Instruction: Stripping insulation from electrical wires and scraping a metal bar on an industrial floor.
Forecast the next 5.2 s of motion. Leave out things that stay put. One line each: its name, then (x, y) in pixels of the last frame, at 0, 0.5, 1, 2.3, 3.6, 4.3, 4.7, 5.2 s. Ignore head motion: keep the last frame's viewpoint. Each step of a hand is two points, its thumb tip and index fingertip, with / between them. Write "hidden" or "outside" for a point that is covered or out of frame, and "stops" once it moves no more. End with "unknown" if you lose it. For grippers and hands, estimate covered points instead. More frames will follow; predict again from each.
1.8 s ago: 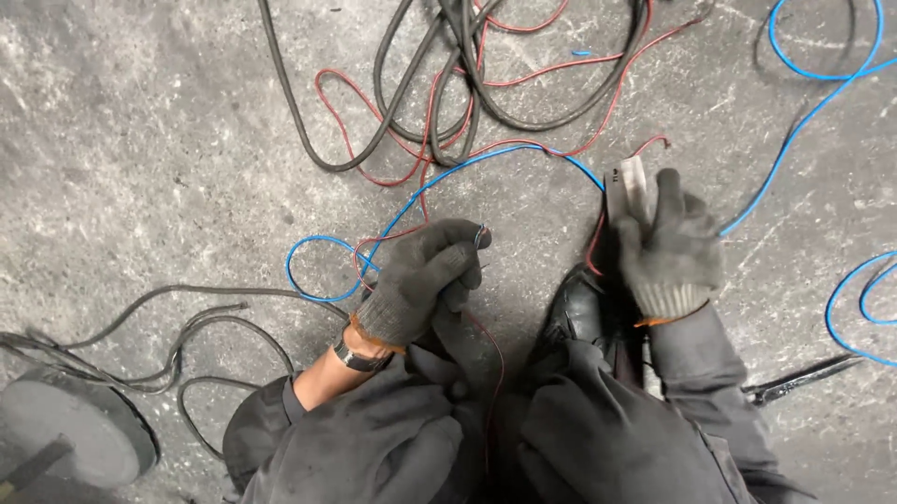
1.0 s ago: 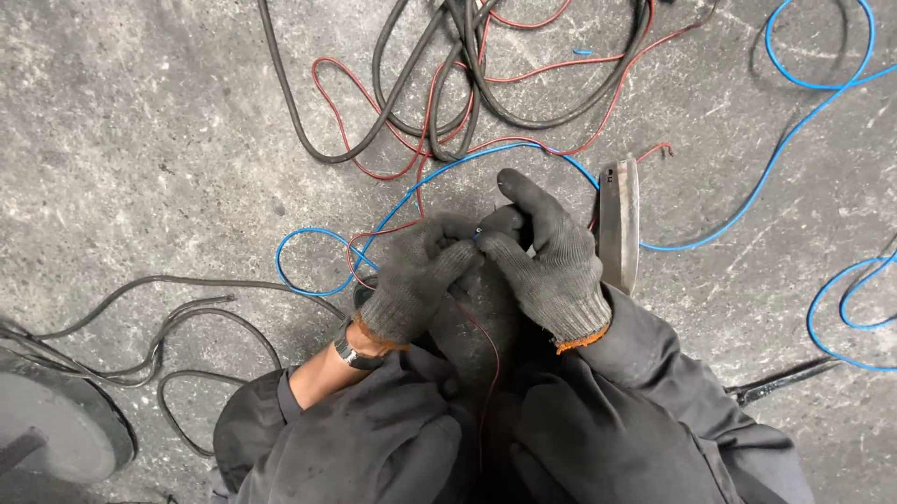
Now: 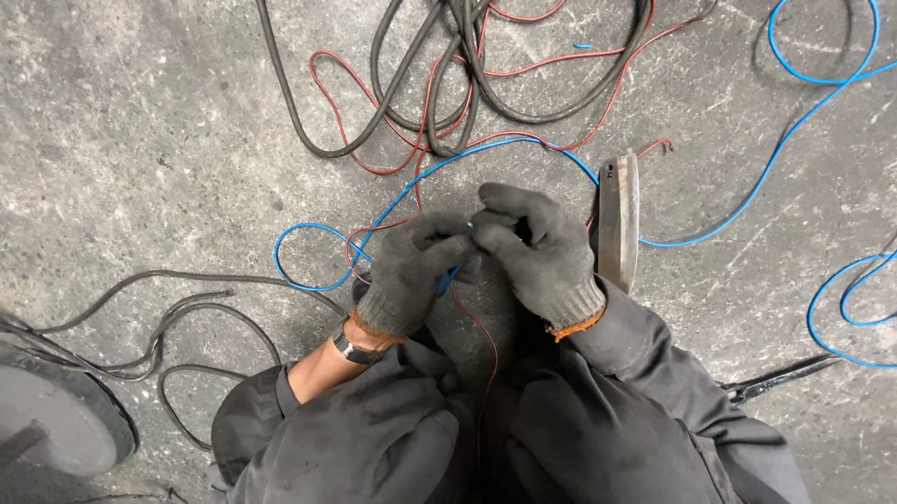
blue electrical wire: (467, 245) (465, 258) (463, 255) (456, 246) (463, 249) (474, 260) (494, 254) (458, 248)
left hand: (461, 245)/(471, 231) (465, 242)/(461, 215) (457, 238)/(461, 212) (427, 237)/(442, 226) (446, 252)/(457, 248) (458, 249)/(454, 226) (441, 240)/(451, 224) (460, 245)/(464, 221)
right hand: (484, 236)/(491, 197) (483, 245)/(492, 191) (484, 241)/(493, 189) (484, 250)/(500, 219) (478, 259)/(481, 218) (480, 242)/(479, 207) (524, 216)/(521, 195) (480, 235)/(482, 215)

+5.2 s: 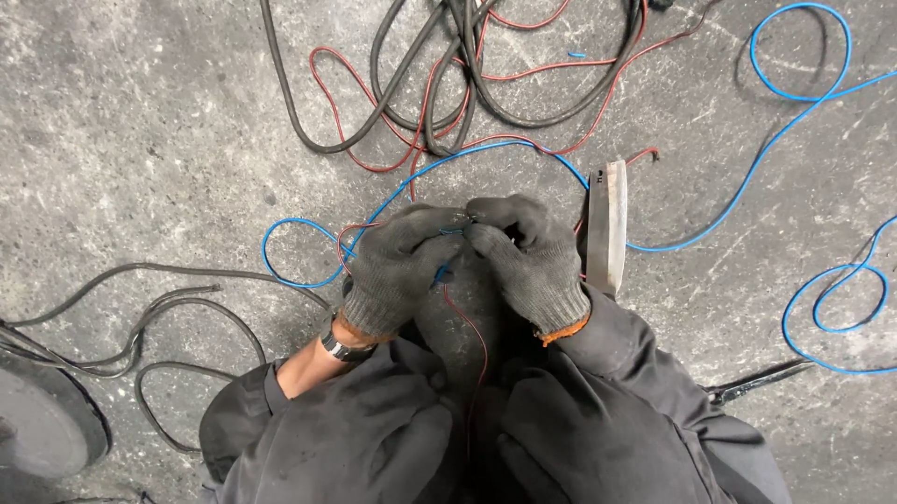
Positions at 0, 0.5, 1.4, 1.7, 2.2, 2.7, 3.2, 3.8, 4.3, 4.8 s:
blue electrical wire: (453, 245) (453, 253) (467, 240) (461, 230) (455, 227) (464, 235) (468, 243) (471, 240) (462, 237) (464, 248)
left hand: (455, 242)/(459, 219) (445, 245)/(454, 239) (400, 213)/(406, 202) (422, 221)/(362, 144) (445, 240)/(450, 216) (439, 240)/(450, 225) (408, 213)/(430, 205) (464, 262)/(460, 237) (439, 249)/(446, 223) (444, 258)/(461, 247)
right hand: (475, 233)/(476, 214) (469, 254)/(469, 259) (522, 233)/(507, 247) (503, 228)/(483, 247) (494, 254)/(525, 170) (483, 246)/(486, 230) (495, 247)/(494, 234) (486, 251)/(492, 233) (474, 258)/(465, 212) (484, 255)/(470, 248)

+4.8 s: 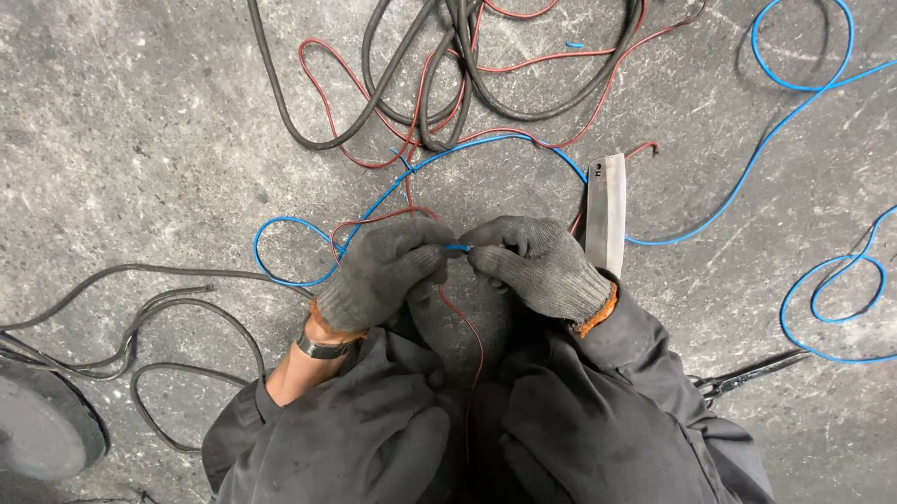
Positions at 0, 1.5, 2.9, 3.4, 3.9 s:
blue electrical wire: (457, 249) (440, 243) (430, 254) (409, 251) (428, 233)
left hand: (436, 260)/(454, 249) (416, 227)/(410, 196) (427, 244)/(431, 227) (411, 234)/(424, 226) (406, 219)/(427, 215)
right hand: (477, 256)/(463, 249) (461, 247)/(458, 232) (433, 254)/(436, 247) (406, 260)/(415, 245) (451, 243)/(448, 246)

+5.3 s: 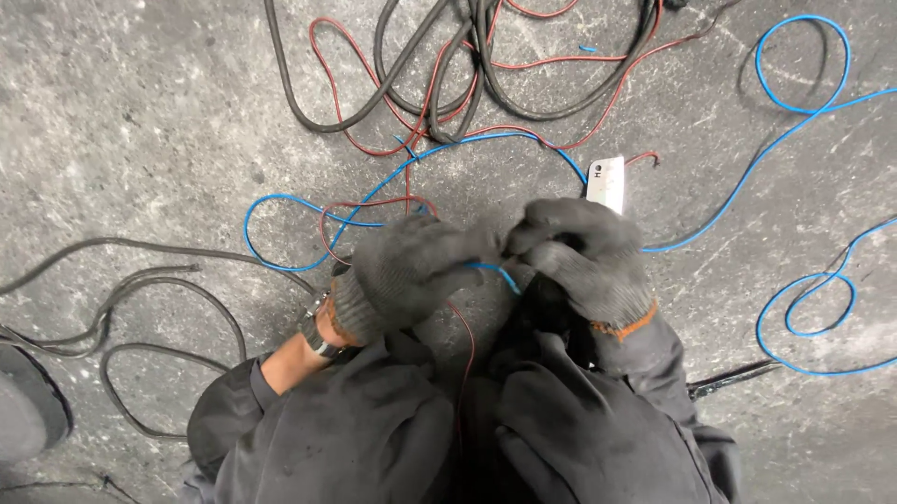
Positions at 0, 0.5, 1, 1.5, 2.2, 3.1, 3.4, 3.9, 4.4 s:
blue electrical wire: (491, 267) (483, 245) (478, 228) (477, 228) (516, 227) (492, 169) (498, 189) (542, 214) (562, 229)
steel cleaver with taped handle: (605, 188) (605, 188) (605, 188) (605, 188) hidden (620, 246) (646, 298) (605, 319) (596, 317)
left hand: (478, 275)/(487, 229) (444, 249)/(462, 222) (457, 245)/(449, 236) (448, 233)/(459, 210) (454, 266)/(466, 257) (471, 210)/(470, 211) (476, 224)/(474, 224) (496, 256)/(479, 251) (494, 288)/(497, 266)
right hand: (533, 259)/(529, 225) (534, 260)/(536, 226) (551, 221)/(569, 139) (494, 215)/(491, 184) (609, 161)/(606, 141) (577, 250)/(626, 220) (619, 263)/(615, 238) (554, 286)/(540, 211) (545, 286)/(533, 256)

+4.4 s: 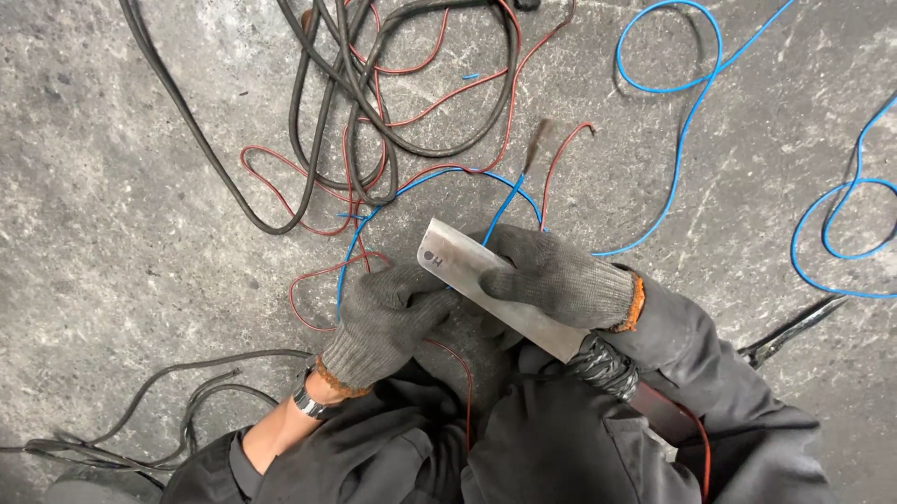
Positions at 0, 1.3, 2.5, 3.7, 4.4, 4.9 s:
blue electrical wire: (492, 227) (481, 231) (480, 233) (448, 267) (477, 244) (480, 254)
steel cleaver with taped handle: (516, 300) (508, 305) (511, 301) (528, 294) (501, 306) (498, 304)
left hand: (449, 303)/(448, 282) (452, 299)/(444, 282) (442, 301)/(442, 287) (435, 291)/(447, 268) (450, 314)/(448, 304) (444, 334)/(451, 321)
right hand: (483, 286)/(479, 261) (476, 297)/(471, 269) (480, 293)/(455, 252) (499, 278)/(482, 212) (469, 304)/(461, 283) (466, 301)/(483, 292)

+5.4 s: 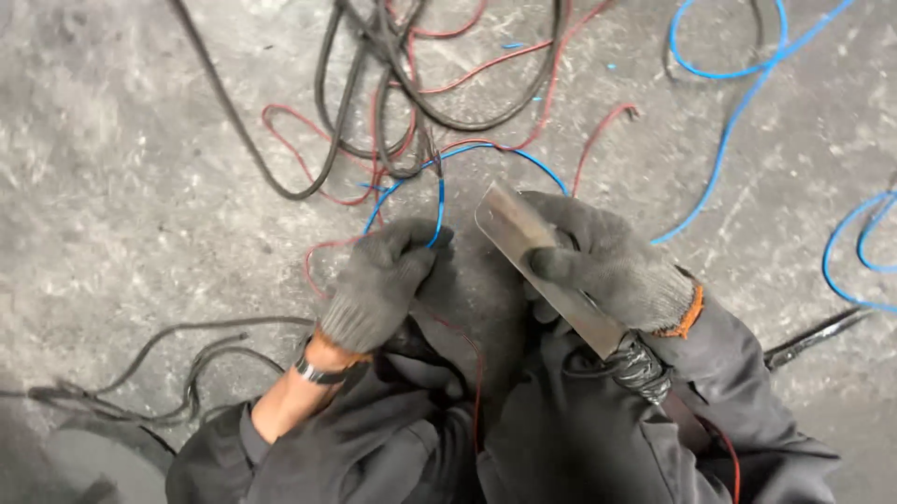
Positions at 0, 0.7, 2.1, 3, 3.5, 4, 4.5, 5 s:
blue electrical wire: (439, 224) (509, 219) (522, 245) (512, 238) (513, 250) (521, 262) (523, 317) (439, 210)
steel cleaver with taped handle: (558, 283) (535, 288) (531, 292) (534, 293) (532, 297) (530, 301) (542, 286) (577, 230)
left hand: (428, 255)/(444, 234) (466, 265)/(459, 258) (484, 322)/(492, 307) (462, 292)/(474, 269) (481, 300)/(478, 295) (477, 334)/(495, 317) (493, 341)/(508, 316) (423, 234)/(440, 210)
right hand: (530, 262)/(510, 208) (504, 283)/(490, 254) (504, 280)/(531, 267) (500, 288)/(501, 251) (499, 289)/(515, 267) (497, 292)/(541, 291) (506, 274)/(526, 276) (562, 208)/(574, 184)

